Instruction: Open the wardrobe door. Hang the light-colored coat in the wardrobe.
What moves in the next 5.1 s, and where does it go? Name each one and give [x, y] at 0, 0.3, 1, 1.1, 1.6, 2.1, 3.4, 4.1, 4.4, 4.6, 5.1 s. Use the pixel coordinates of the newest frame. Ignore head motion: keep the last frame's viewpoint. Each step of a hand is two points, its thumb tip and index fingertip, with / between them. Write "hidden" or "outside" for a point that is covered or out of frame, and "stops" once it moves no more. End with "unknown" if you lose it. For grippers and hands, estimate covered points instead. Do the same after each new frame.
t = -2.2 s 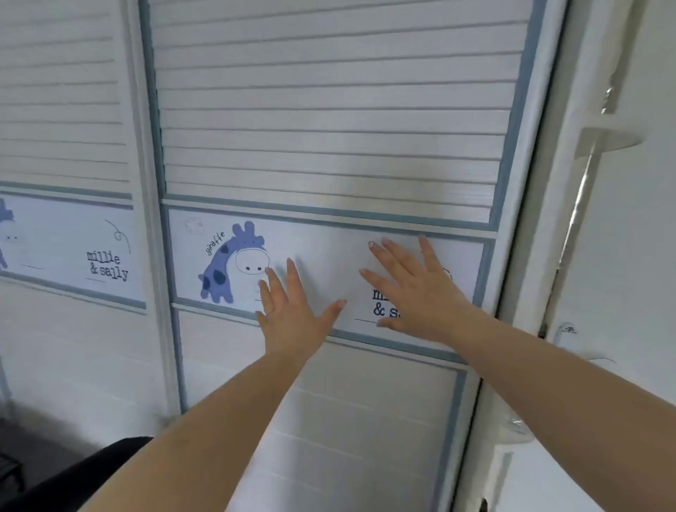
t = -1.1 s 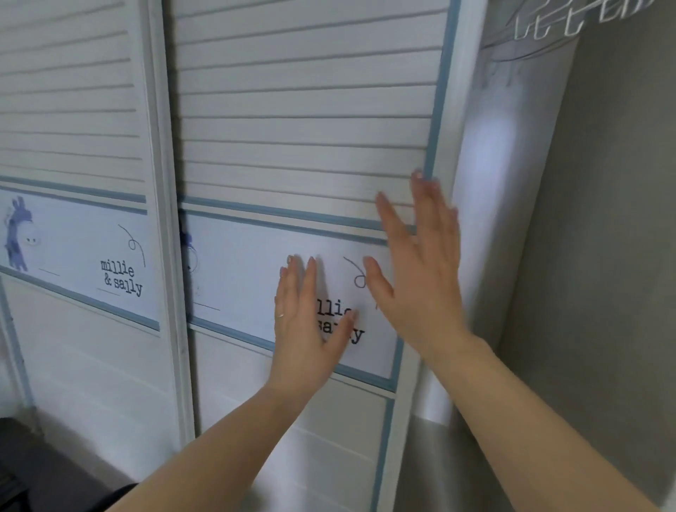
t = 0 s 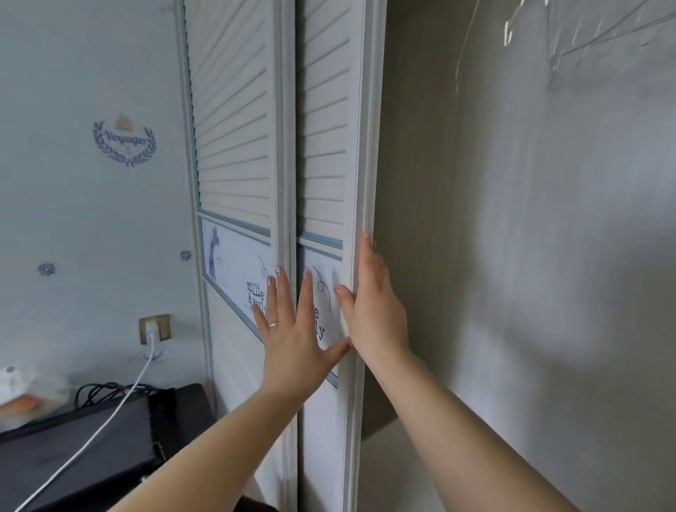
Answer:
white louvered sliding wardrobe door: [333, 248] [317, 228] [296, 217] [295, 219] [217, 342] stops
left hand: [355, 330]/[303, 270] [328, 316]/[257, 273] [294, 303]/[259, 275] [294, 303]/[259, 275] [291, 303]/[247, 271] outside unknown
right hand: [336, 280]/[367, 229] [315, 273]/[334, 224] [301, 266]/[302, 225] [300, 266]/[301, 225] [305, 290]/[303, 252] outside/[33, 447] unknown

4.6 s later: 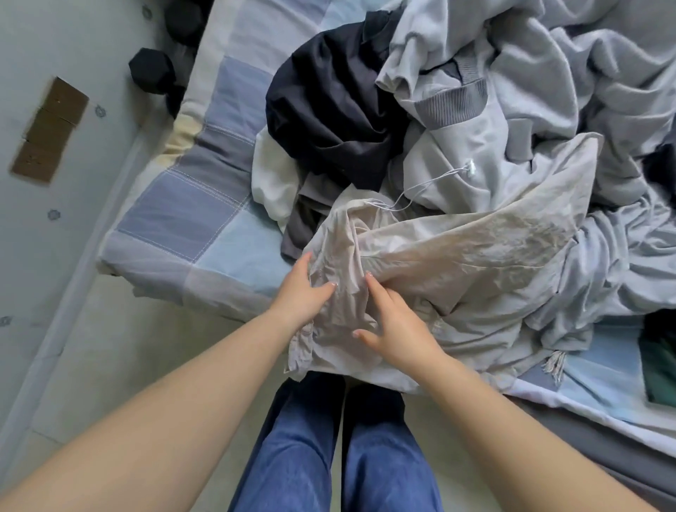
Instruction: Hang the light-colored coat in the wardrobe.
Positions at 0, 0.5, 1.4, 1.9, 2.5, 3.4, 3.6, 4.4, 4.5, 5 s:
light-colored hooded coat: [438, 274] [442, 280] outside outside hidden hidden hidden hidden hidden hidden
left hand: [334, 279]/[309, 248] [374, 289]/[384, 272] unknown
right hand: [351, 330]/[367, 268] [355, 306]/[369, 242] unknown

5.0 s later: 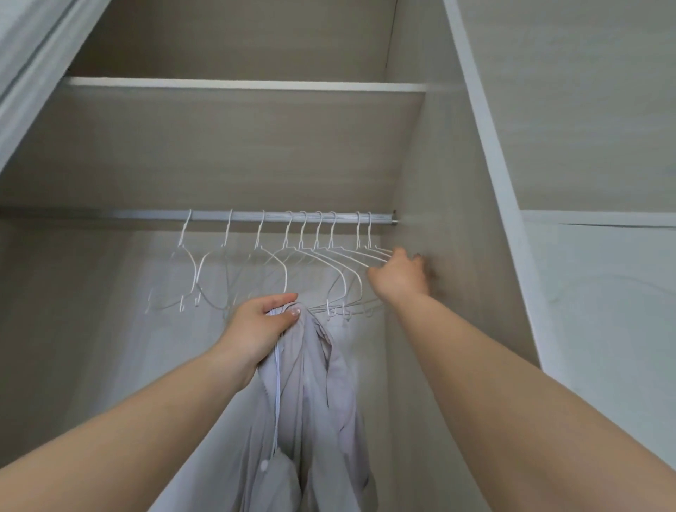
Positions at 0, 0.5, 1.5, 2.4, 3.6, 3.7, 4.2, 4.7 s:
light-colored hooded coat: [306, 422] [319, 411] outside hidden hidden hidden hidden hidden
white wire hanger: [374, 270] [371, 273] [375, 331] hidden outside outside hidden hidden
left hand: [300, 311]/[302, 294] [319, 309]/[320, 293] [264, 388]/[270, 351] outside outside outside outside outside
right hand: [376, 268]/[393, 258] [381, 267]/[373, 278] [383, 366]/[371, 382] unknown

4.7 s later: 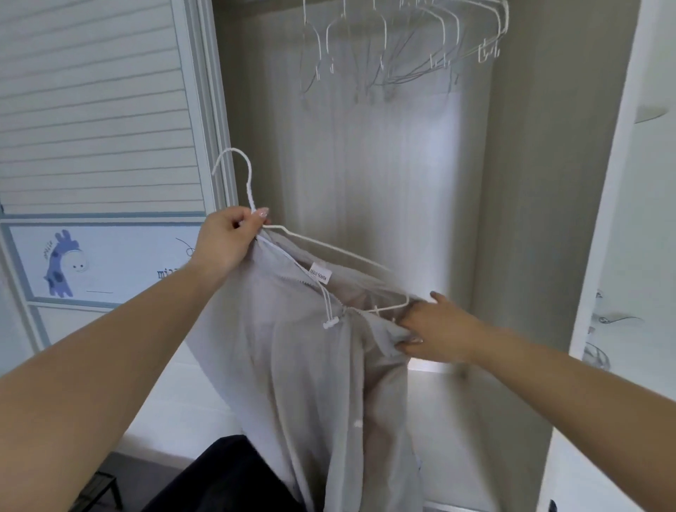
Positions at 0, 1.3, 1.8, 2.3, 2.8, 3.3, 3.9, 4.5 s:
light-colored hooded coat: [322, 380] [410, 392] [418, 377] [399, 353] [363, 285] [297, 234] [276, 137] [273, 112]
white wire hanger: [287, 259] [412, 254] [428, 234] [399, 215] [353, 173] [282, 137] [273, 57] [282, 37]
left hand: [264, 206]/[269, 225] [341, 242]/[344, 245] [355, 219]/[356, 224] [334, 204]/[336, 201] [363, 212]/[350, 190] [289, 148]/[289, 132] [264, 78]/[277, 76] [261, 44]/[269, 47]
right hand: [398, 344]/[400, 334] [483, 306]/[502, 298] [463, 249]/[455, 210] [447, 232]/[436, 243] [353, 186]/[349, 198] [262, 140]/[266, 145] [246, 66]/[244, 68] [255, 29]/[254, 36]

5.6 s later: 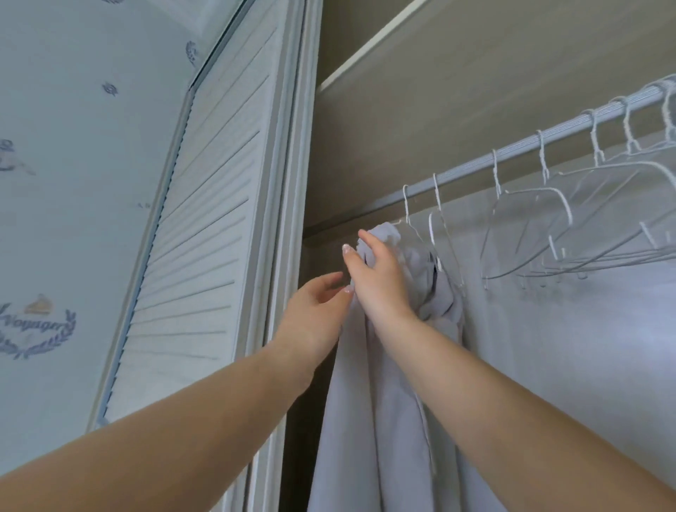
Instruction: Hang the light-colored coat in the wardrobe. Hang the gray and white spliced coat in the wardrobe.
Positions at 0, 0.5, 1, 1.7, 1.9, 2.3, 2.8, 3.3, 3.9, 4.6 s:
light-colored hooded coat: [391, 385] outside stops
white wire hanger: [408, 238] [418, 225] stops

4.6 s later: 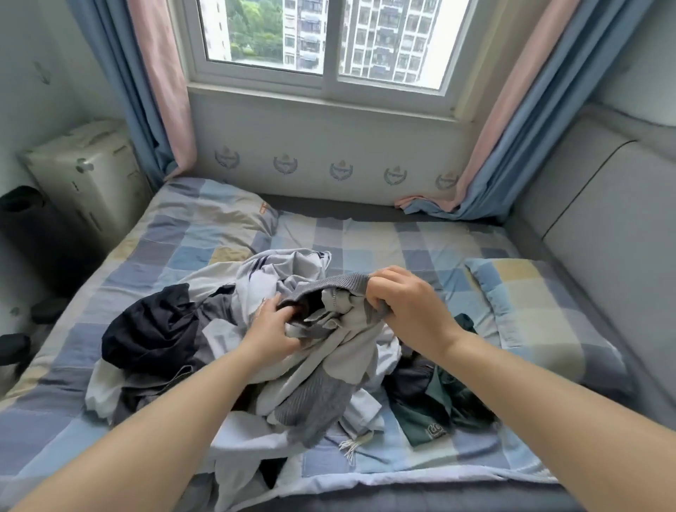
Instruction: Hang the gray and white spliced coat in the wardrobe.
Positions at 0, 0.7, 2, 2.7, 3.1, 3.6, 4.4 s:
gray and white spliced coat: [312, 369] [535, 436] hidden hidden hidden hidden hidden
left hand: [307, 338]/[299, 306] [465, 315]/[446, 289] unknown
right hand: [393, 306]/[384, 307] outside unknown

